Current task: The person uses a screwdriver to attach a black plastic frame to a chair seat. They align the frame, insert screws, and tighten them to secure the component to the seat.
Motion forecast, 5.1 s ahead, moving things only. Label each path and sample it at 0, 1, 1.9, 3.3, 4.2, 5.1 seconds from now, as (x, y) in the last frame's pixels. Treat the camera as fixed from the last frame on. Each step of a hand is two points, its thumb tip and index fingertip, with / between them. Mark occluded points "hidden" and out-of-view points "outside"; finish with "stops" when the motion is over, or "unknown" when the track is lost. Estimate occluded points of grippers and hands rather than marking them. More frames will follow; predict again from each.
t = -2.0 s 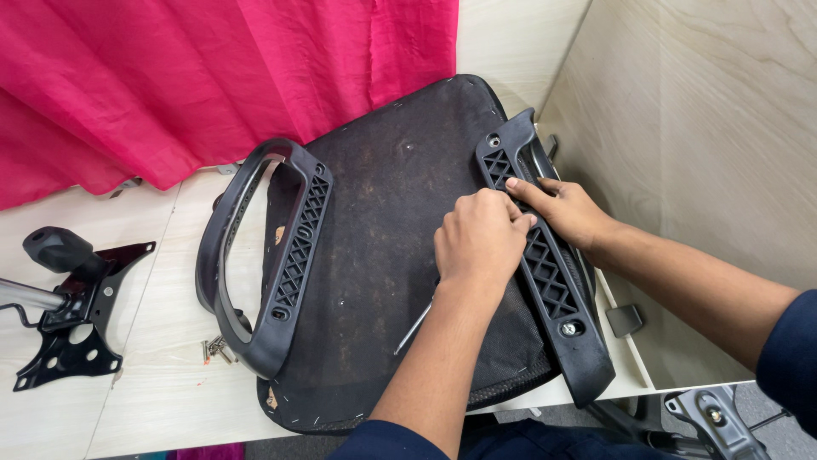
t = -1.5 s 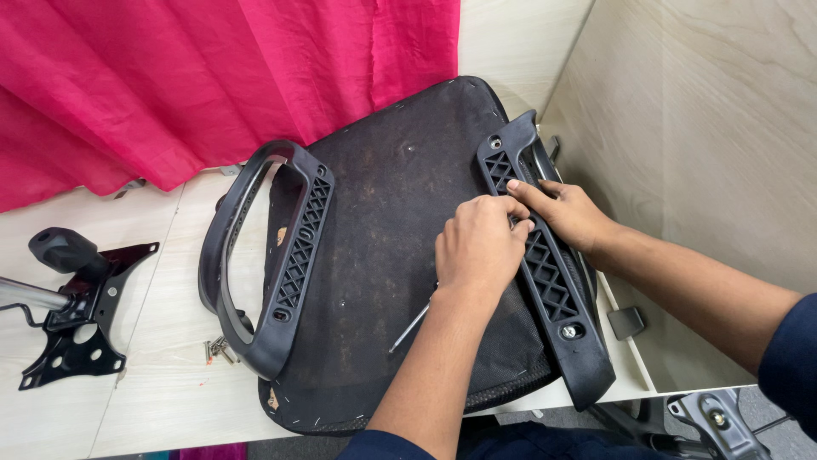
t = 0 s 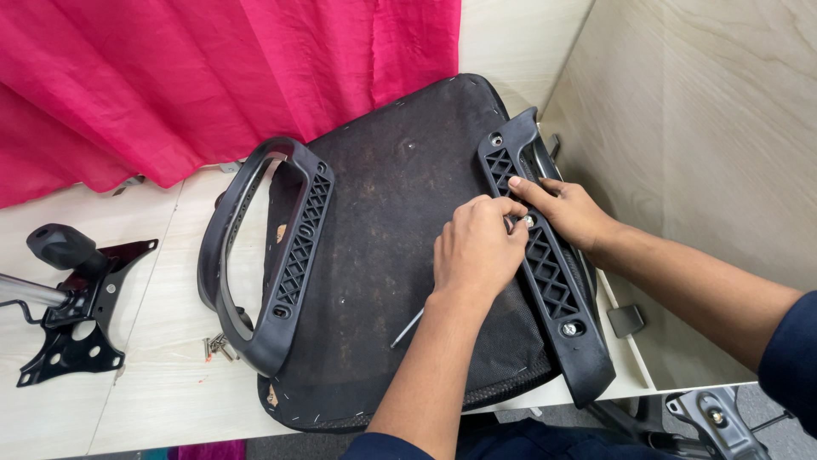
black plastic armrest frame: (543, 254) (544, 254) (544, 254) (545, 254) (542, 254) (508, 253)
silver screw: (525, 221) hidden hidden hidden (501, 205) (463, 219)
left hand: (525, 224)/(521, 213) (539, 217)/(518, 225) (536, 218)/(518, 220) (539, 213)/(520, 221) (516, 193)/(500, 237) (456, 208)/(450, 221)
right hand: (516, 183)/(515, 197) (516, 181)/(519, 193) (517, 180)/(521, 192) (518, 181)/(522, 193) (518, 181)/(520, 200) (461, 193)/(455, 185)

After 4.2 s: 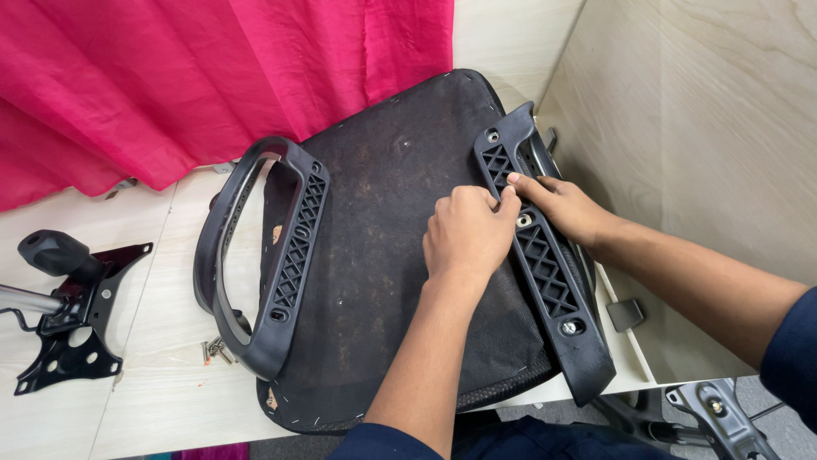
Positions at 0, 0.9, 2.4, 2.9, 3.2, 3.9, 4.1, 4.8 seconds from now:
black plastic armrest frame: (540, 250) (506, 250) stops
silver screw: (498, 202) (460, 216) (270, 288) (256, 309) (263, 312) hidden hidden hidden
left hand: (513, 190)/(498, 234) (453, 206)/(447, 219) (269, 300)/(265, 299) (262, 320)/(260, 325) (268, 317)/(268, 324) (287, 325)/(286, 327) (277, 324)/(279, 326) (264, 328)/(259, 331)
right hand: (516, 177)/(518, 195) (458, 190)/(452, 182) (365, 256)/(363, 253) (361, 265)/(359, 264) (360, 267)/(361, 266) (361, 264)/(366, 273) (360, 264)/(364, 272) (360, 272)/(360, 276)

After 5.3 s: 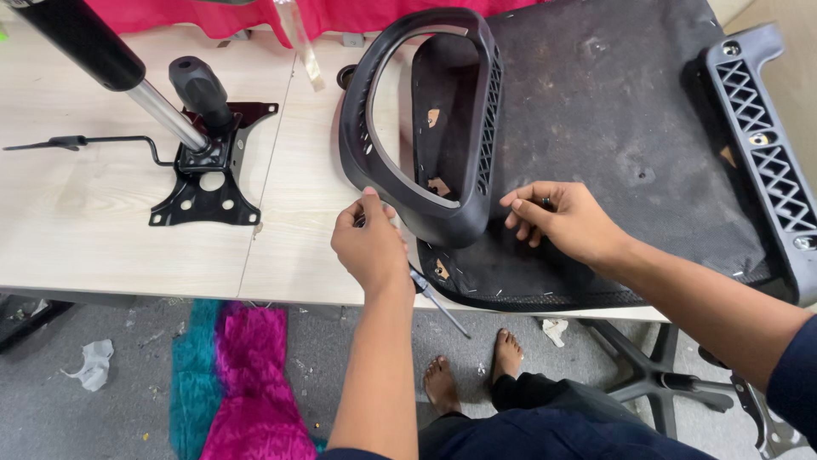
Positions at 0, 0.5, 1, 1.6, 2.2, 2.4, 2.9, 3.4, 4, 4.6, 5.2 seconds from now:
black-handled screwdriver: (419, 281) (544, 253) (639, 211) (784, 200) outside outside outside outside outside outside outside
black plastic armrest frame: (763, 152) (763, 152) (763, 152) (757, 163) (773, 166) (769, 166) (760, 168) (747, 176) (761, 175) (767, 175) (743, 174)
silver screw: (803, 241) (803, 241) (803, 241) (803, 241) (803, 241) (811, 255) outside outside outside outside outside
left hand: (372, 190)/(383, 202) (493, 158)/(511, 177) (646, 177)/(584, 160) (791, 164)/(729, 150) outside outside outside outside outside outside outside
right hand: (516, 202)/(502, 207) (564, 239)/(548, 295) (682, 202)/(645, 253) (770, 165)/(782, 163) (787, 166)/(740, 179) (783, 166)/(738, 177) (775, 172)/(733, 184) (759, 173)/(725, 198) (762, 188)/(734, 193) (762, 188)/(743, 191) (761, 196)/(731, 204)

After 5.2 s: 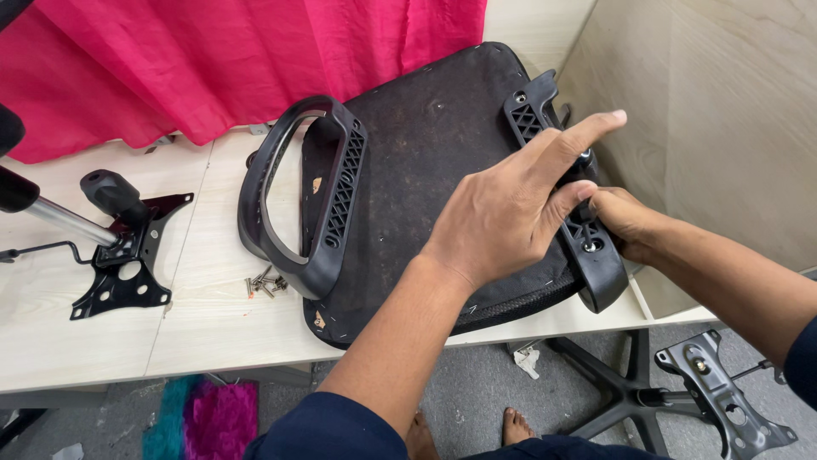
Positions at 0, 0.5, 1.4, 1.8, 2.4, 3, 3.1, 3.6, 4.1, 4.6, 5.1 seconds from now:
black-handled screwdriver: (583, 175) (600, 170) (596, 183) (590, 173) (594, 210) (575, 225) (579, 227) (585, 230) (590, 233) (595, 235) (588, 234)
left hand: (595, 189)/(598, 118) (630, 179)/(612, 114) (610, 191)/(635, 131) (612, 183)/(611, 127) (628, 186)/(646, 123) (551, 231)/(564, 200) (555, 224)/(567, 199) (594, 219)/(616, 192) (606, 203)/(593, 183) (595, 186)/(603, 158) (588, 206)/(570, 165)
right hand: (579, 199)/(565, 209) (572, 194)/(561, 206) (577, 203)/(561, 211) (574, 200)/(559, 208) (565, 191)/(554, 207) (573, 199)/(562, 216) (570, 197)/(560, 214) (566, 196)/(556, 211) (558, 202)/(549, 210) (565, 190)/(561, 198) (569, 197)/(562, 205)

